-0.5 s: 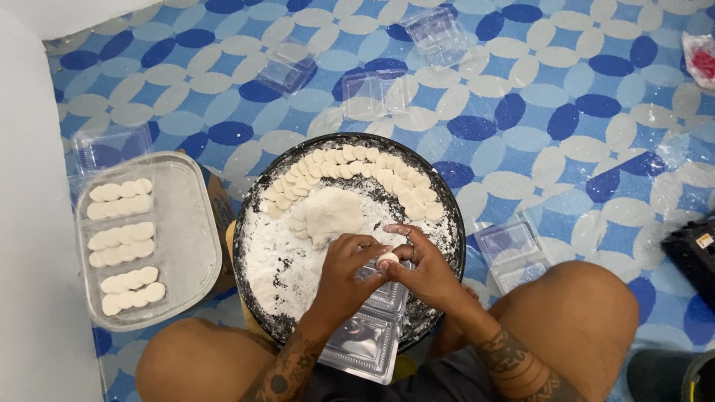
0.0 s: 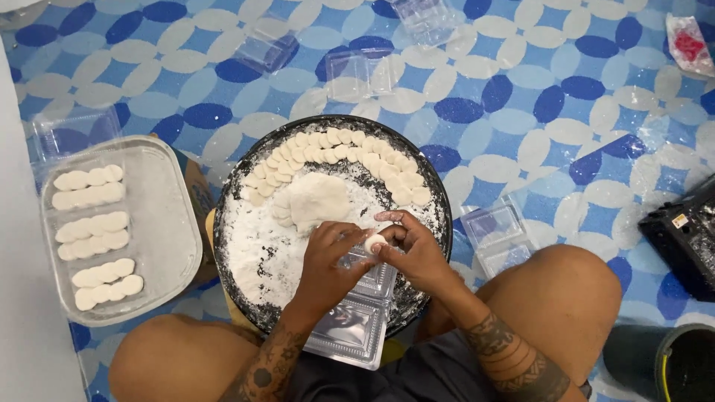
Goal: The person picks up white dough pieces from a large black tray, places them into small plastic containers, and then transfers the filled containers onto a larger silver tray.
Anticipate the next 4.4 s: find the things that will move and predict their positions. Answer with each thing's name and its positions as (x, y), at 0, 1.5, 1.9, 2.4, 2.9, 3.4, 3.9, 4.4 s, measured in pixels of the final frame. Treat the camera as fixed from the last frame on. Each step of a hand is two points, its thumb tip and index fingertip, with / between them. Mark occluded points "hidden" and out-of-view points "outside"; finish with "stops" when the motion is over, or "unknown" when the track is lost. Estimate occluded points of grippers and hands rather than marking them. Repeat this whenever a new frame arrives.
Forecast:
left hand: (375, 260)/(370, 235) (368, 245)/(371, 235) (365, 239)/(364, 237) (367, 246)/(370, 243) (367, 244)/(368, 228) (366, 249)/(372, 224) (360, 237)/(360, 231) (366, 241)/(362, 230)

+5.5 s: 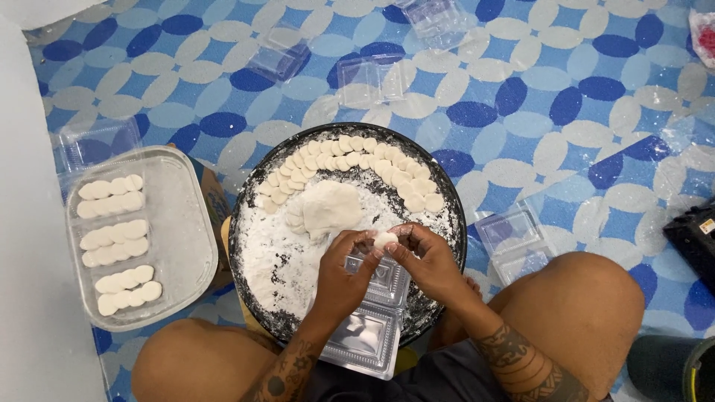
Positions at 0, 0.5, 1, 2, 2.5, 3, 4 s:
small white dough piece: (385, 240) (383, 248) (383, 255) (383, 238) (381, 240) (389, 238) (376, 247)
left hand: (382, 250)/(376, 239) (382, 260)/(377, 236) (386, 260)/(382, 242) (380, 248)/(373, 248) (375, 246)/(371, 241) (386, 259)/(380, 232) (367, 244)/(364, 225)
right hand: (387, 246)/(383, 235) (382, 258)/(381, 228) (380, 260)/(381, 225) (382, 244)/(385, 222) (381, 249)/(381, 226) (387, 238)/(391, 218) (380, 257)/(379, 229)

